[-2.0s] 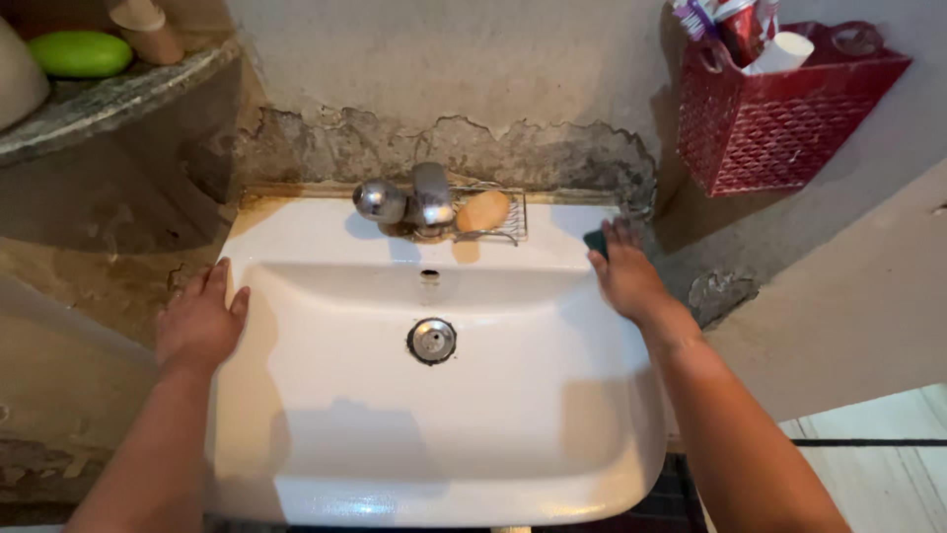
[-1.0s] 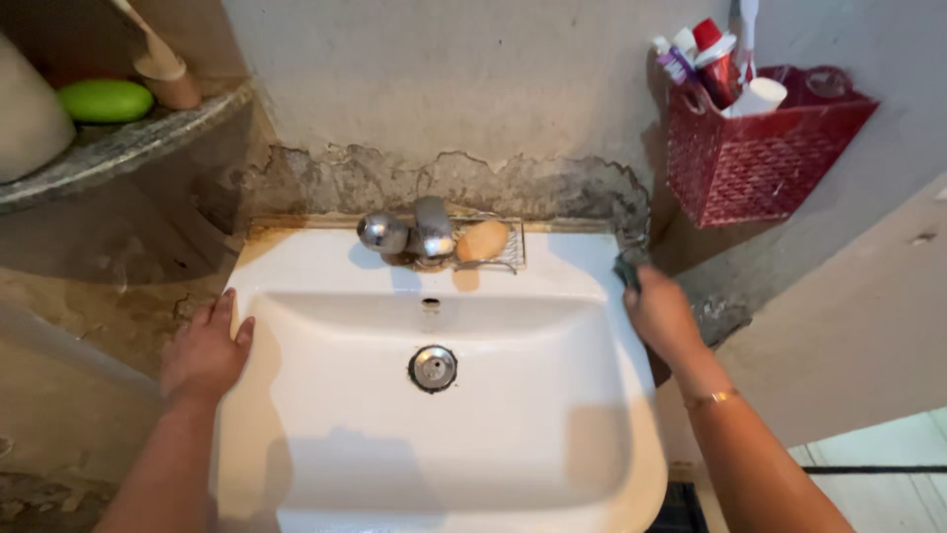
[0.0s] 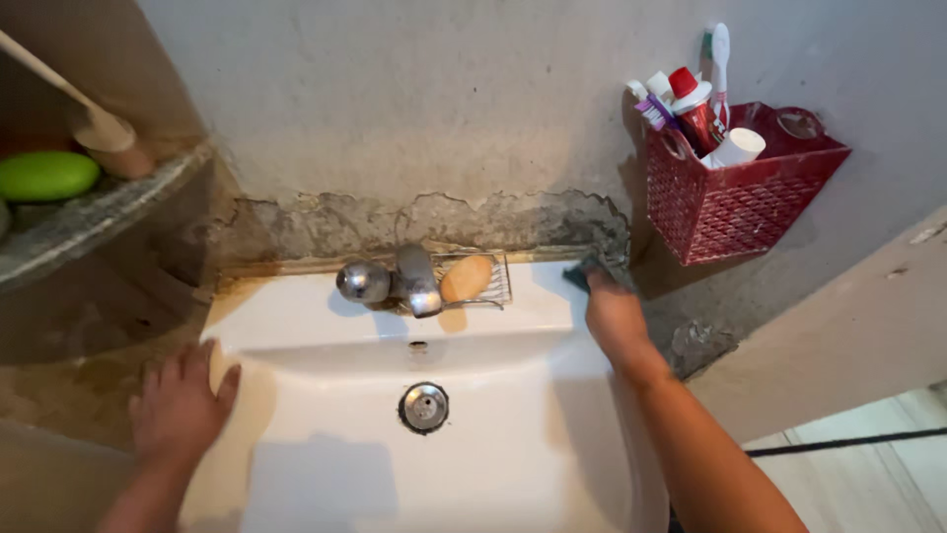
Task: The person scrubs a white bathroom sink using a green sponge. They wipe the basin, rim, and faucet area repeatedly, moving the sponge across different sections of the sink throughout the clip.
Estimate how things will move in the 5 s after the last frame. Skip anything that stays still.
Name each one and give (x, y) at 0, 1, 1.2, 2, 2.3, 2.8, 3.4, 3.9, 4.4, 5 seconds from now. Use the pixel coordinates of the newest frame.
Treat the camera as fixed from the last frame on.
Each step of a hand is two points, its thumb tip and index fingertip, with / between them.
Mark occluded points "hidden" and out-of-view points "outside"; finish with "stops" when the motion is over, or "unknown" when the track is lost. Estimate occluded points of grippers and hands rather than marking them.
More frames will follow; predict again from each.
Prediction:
green scouring sponge: (580, 274) (572, 298) (550, 321) (584, 279) (581, 289) (452, 282) (455, 283) (516, 284) (478, 296) (443, 283)
wire soap dish with orange soap: (469, 280) (469, 280) (469, 280) (471, 278) (473, 293) (352, 384) (291, 284) (274, 289) stops
chrome faucet spout: (417, 281) (417, 281) (417, 281) (417, 281) (417, 281) (417, 281) (417, 281) (417, 281) (381, 279) (382, 280)
left hand: (236, 369)/(203, 338) (523, 344)/(527, 313) (504, 339)/(510, 309) (481, 290)/(487, 295) (481, 312)/(482, 322) (342, 411)/(357, 416) (288, 302)/(299, 308) (371, 308)/(371, 257) (356, 266)/(370, 252) (354, 268)/(376, 249)
right hand: (601, 289)/(587, 272) (581, 313)/(556, 302) (585, 316)/(560, 311) (584, 303)/(558, 292) (601, 309)/(571, 291) (466, 298)/(445, 283) (472, 305)/(443, 290) (536, 300)/(526, 284) (503, 305)/(479, 285) (473, 308)/(442, 289)

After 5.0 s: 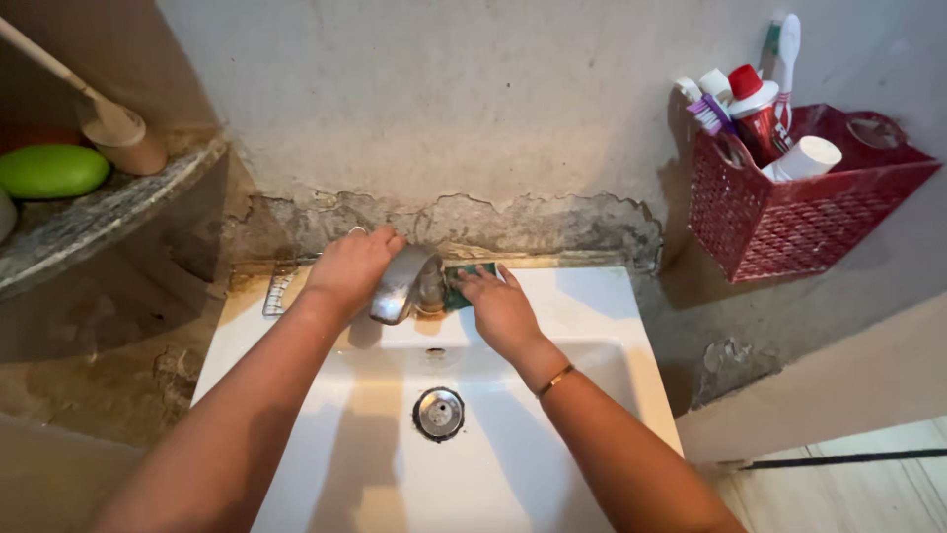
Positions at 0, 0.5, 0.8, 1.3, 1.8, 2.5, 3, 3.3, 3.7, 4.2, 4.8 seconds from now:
green scouring sponge: (463, 283) (471, 304) (467, 287) (471, 297) (480, 305) (469, 283) (460, 281) (460, 270) (543, 275) (484, 276) (469, 273)
right hand: (494, 310)/(462, 288) (487, 316)/(458, 292) (485, 313)/(460, 288) (484, 320)/(462, 294) (497, 310)/(458, 291) (492, 289)/(469, 275) (478, 280)/(475, 281) (481, 268)/(471, 264) (551, 279)/(535, 268) (499, 282)/(488, 271) (497, 282)/(482, 270)

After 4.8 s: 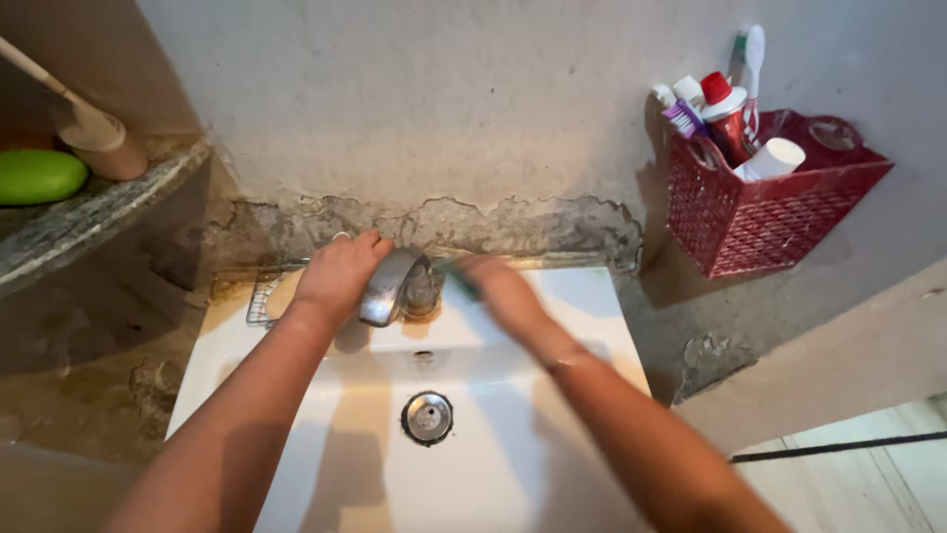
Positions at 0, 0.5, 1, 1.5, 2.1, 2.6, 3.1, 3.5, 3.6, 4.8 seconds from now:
green scouring sponge: (456, 277) (591, 283) (576, 295) (580, 311) (461, 340) (385, 332) (361, 330) (377, 330) (358, 328) (474, 313)
right hand: (483, 285)/(469, 274) (581, 297)/(576, 298) (556, 311)/(556, 297) (561, 326)/(567, 307) (473, 362)/(465, 335) (390, 354)/(393, 334) (373, 331)/(369, 325) (381, 343)/(376, 331) (373, 336)/(370, 334) (478, 329)/(458, 300)

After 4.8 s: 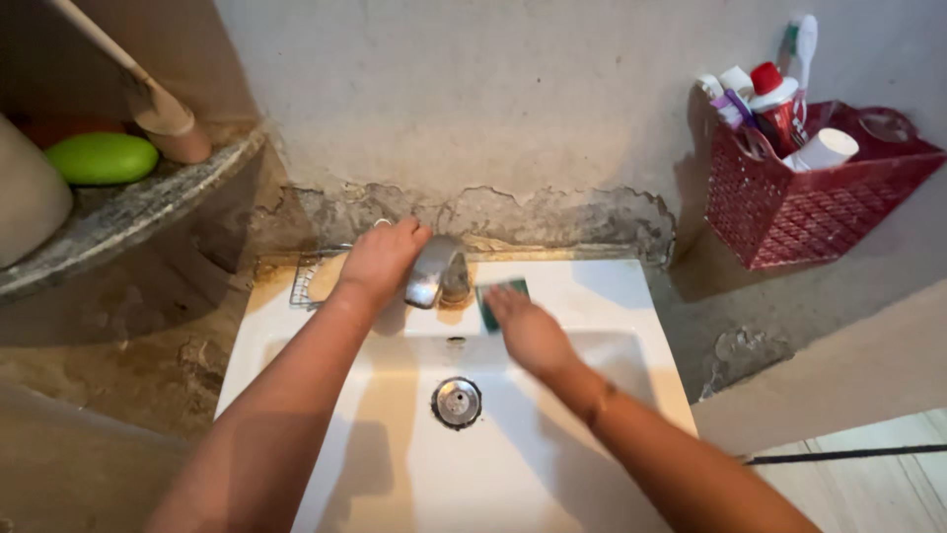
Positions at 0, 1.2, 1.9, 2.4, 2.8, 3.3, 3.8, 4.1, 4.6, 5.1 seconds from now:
green scouring sponge: (502, 301) (487, 284) (490, 282) (489, 298) (489, 331) (473, 369) (354, 350) (400, 315) (405, 304) (408, 314)
chrome faucet spout: (432, 271) (432, 271) (432, 271) (432, 271) (461, 273) (471, 273) stops
left hand: (405, 251)/(418, 238) (402, 252)/(418, 238) (406, 253)/(418, 241) (400, 257)/(417, 238) (405, 275)/(410, 249) (432, 322)/(397, 304) (360, 350)/(354, 341) (414, 341)/(423, 312) (415, 327)/(428, 310) (419, 334)/(430, 311)
right hand: (505, 317)/(486, 288) (492, 315)/(480, 283) (493, 313)/(478, 281) (491, 323)/(479, 290) (496, 345)/(489, 329) (490, 355)/(469, 349) (388, 357)/(402, 351) (444, 408)/(456, 410) (530, 307)/(530, 294) (520, 308)/(516, 290)

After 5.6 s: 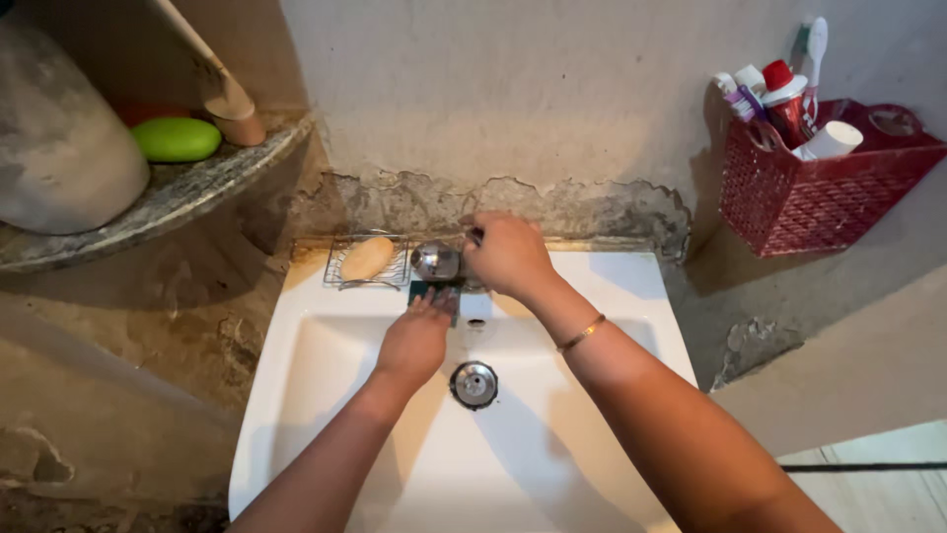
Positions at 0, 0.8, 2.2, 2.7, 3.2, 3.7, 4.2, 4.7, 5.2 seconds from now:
green scouring sponge: (431, 298) hidden (437, 296) (436, 298) (496, 302) (453, 302) (522, 345) (518, 282) (514, 266)
chrome faucet spout: (479, 240) (475, 241) (475, 244) (477, 245) (479, 241) (494, 254) (494, 254) (481, 251) (462, 247)
left hand: (441, 310)/(447, 291) (443, 292)/(442, 292) (447, 315)/(451, 299) (447, 310)/(451, 295) (508, 340)/(516, 327) (458, 328)/(466, 307) (491, 324)/(483, 318) (454, 245)/(431, 220) (445, 233)/(425, 216)
right hand: (463, 234)/(463, 213) (463, 240)/(465, 227) (463, 244)/(465, 232) (463, 239)/(467, 232) (462, 241)/(467, 235) (485, 218)/(485, 205) (533, 343)/(535, 334) (534, 307)/(511, 283) (524, 287)/(499, 265)

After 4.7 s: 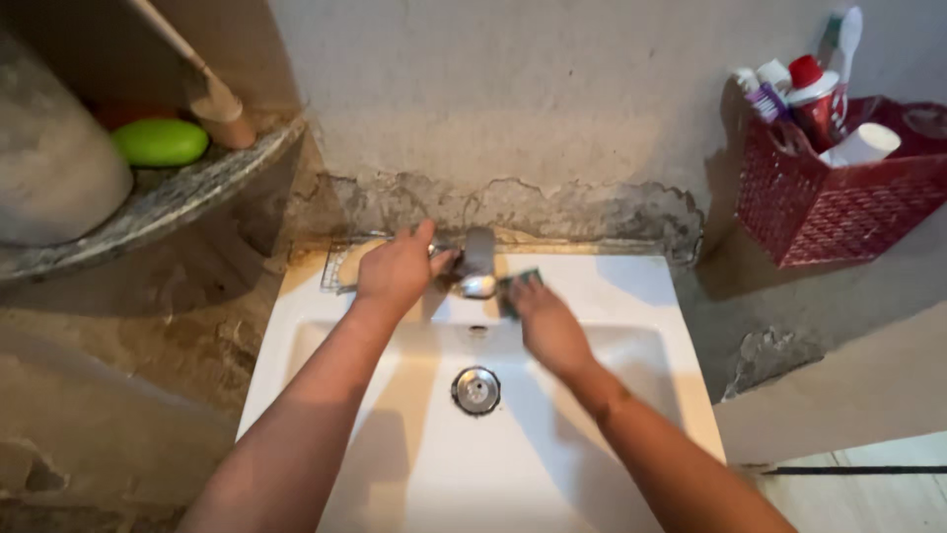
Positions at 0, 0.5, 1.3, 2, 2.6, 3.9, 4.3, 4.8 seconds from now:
green scouring sponge: (518, 290) (514, 274) (470, 240) (465, 244) (446, 241) (455, 238) (500, 276) (455, 245)
chrome faucet spout: (478, 262) (457, 259) (453, 266) stops
left hand: (451, 254)/(427, 227) (442, 241)/(421, 223) (437, 241)/(423, 223) (434, 239)/(429, 225) (438, 243)/(431, 220) (428, 243)/(428, 220) (446, 238)/(429, 220) (434, 237)/(429, 218)
right hand: (534, 317)/(510, 292) (524, 296)/(499, 273) (514, 269)/(484, 228) (475, 266)/(451, 255) (489, 274)/(456, 255) (471, 284)/(452, 239) (505, 279)/(500, 250) (489, 256)/(463, 246)

